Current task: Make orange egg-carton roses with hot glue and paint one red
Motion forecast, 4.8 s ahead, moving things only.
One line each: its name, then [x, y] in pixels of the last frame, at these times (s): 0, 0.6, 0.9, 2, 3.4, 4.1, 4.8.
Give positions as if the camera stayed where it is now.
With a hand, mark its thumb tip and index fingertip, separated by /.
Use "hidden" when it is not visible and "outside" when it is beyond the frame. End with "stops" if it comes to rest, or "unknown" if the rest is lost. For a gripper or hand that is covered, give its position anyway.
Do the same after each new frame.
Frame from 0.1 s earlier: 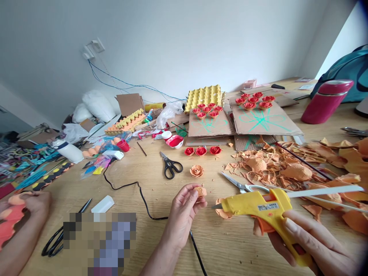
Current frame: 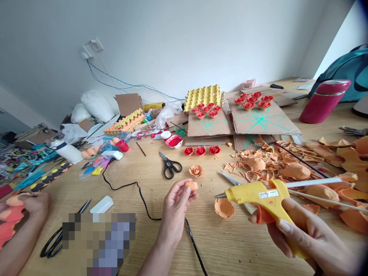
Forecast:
yellow hot glue gun: [268, 199] [259, 188] stops
orange egg-carton petal cup: [224, 208] [224, 208] [224, 208] [224, 208] [224, 208] [224, 208] [232, 217]
small orange egg-carton rosebud: [191, 186] [167, 178] [197, 195] [271, 215] [333, 174] [310, 182] [266, 210]
left hand: [192, 185]/[189, 181] [167, 179]/[159, 174] [193, 198]/[191, 189] [220, 219]/[217, 193] [232, 267]/outside [175, 182]/[185, 173] [232, 229]/[234, 205]
right hand: [274, 211]/[278, 232] [263, 196]/[265, 197] [262, 195]/[262, 195] [279, 220]/[265, 204] [337, 171]/[334, 167] [324, 181]/[312, 172] [273, 215]/[265, 207]

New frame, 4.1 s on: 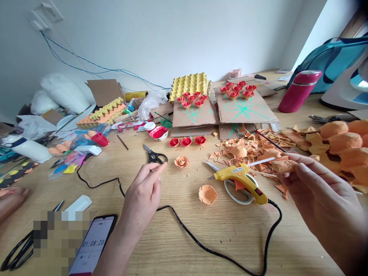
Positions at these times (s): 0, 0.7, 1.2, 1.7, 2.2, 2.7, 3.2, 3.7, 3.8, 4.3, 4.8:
orange egg-carton petal cup: [208, 195] [214, 204] [221, 218] [221, 218] [221, 217] [221, 217] [220, 217] [220, 218] [221, 219] [223, 221] [225, 224]
small orange egg-carton rosebud: [283, 166] [244, 195] [222, 216] [222, 216] [222, 216] [221, 215] [221, 216] [220, 217] [223, 219] [224, 221] [227, 225]
left hand: [157, 175]/[168, 165] [214, 214]/[217, 192] [228, 234]/[225, 209] [227, 231]/[224, 209] [230, 233]/[224, 209] [228, 234]/[224, 208] [228, 232]/[224, 210] [228, 233]/[223, 209] [230, 239]/[223, 208] [228, 239]/[221, 195] [229, 245]/[223, 196]
right hand: [294, 164]/[285, 157] [250, 199]/[244, 192] [229, 218]/[217, 210] [228, 220]/[215, 212] [226, 220]/[218, 218] [226, 218]/[218, 218] [224, 219]/[216, 217] [225, 220]/[217, 213] [231, 212]/[224, 207] [225, 216]/[219, 209] [232, 209]/[234, 217]

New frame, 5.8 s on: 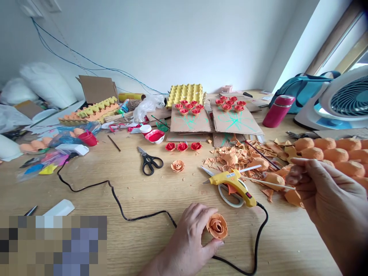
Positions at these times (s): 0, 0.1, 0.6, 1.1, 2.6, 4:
left hand: [216, 244]/[220, 216] [216, 245]/[221, 218] [212, 239]/[216, 212] [215, 239]/[216, 215] [212, 236]/[212, 206] [219, 235]/[215, 213]
right hand: [302, 159]/[292, 164] [292, 158]/[282, 164] [230, 203]/[221, 206] [215, 226]/[210, 226] [222, 217]/[214, 217] [223, 223]/[213, 222]

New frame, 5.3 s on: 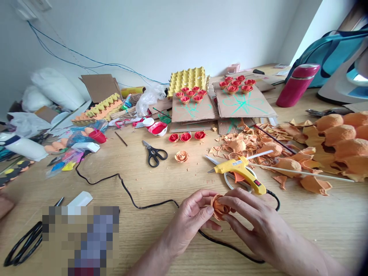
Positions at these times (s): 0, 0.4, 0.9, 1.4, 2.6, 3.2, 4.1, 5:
orange egg-carton petal cup: [220, 208] [220, 209] [216, 210] [209, 207] [214, 209] [214, 203] [218, 208] [217, 210]
small orange egg-carton rosebud: [221, 208] [221, 209] [217, 210] [209, 206] [213, 208] [215, 203] [219, 208] [218, 210]
left hand: [218, 207]/[221, 198] [219, 209]/[220, 199] [219, 229]/[221, 202] [206, 222]/[210, 197] [211, 215]/[214, 211] [212, 215]/[215, 195] [213, 222]/[220, 199] [217, 223]/[221, 202]
right hand: [227, 214]/[217, 212] [225, 215]/[215, 214] [219, 218]/[214, 219] [245, 178]/[244, 170] [225, 214]/[218, 209] [227, 208]/[221, 202] [224, 214]/[214, 205] [218, 212]/[215, 216]

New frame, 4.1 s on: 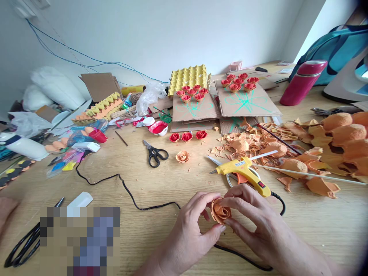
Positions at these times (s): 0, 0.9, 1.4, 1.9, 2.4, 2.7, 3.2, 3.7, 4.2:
orange egg-carton petal cup: [221, 211] [219, 213] [219, 212] [219, 213] [219, 212] [220, 211] [217, 207] stops
small orange egg-carton rosebud: [222, 211] [220, 213] [221, 212] [220, 213] [220, 212] [221, 211] [216, 207] stops
left hand: [215, 225]/[223, 202] [220, 226]/[224, 204] [217, 225]/[224, 203] [217, 225]/[222, 203] [216, 224]/[224, 203] [217, 222]/[220, 201] [214, 216]/[213, 199] [210, 212]/[215, 206] [216, 207]/[214, 202]
right hand: [228, 217]/[216, 208] [221, 215]/[218, 219] [223, 219]/[217, 220] [223, 220]/[217, 225] [222, 219]/[216, 224] [230, 209]/[218, 196] [223, 216]/[214, 205] [223, 215]/[213, 205] [225, 221]/[213, 197]

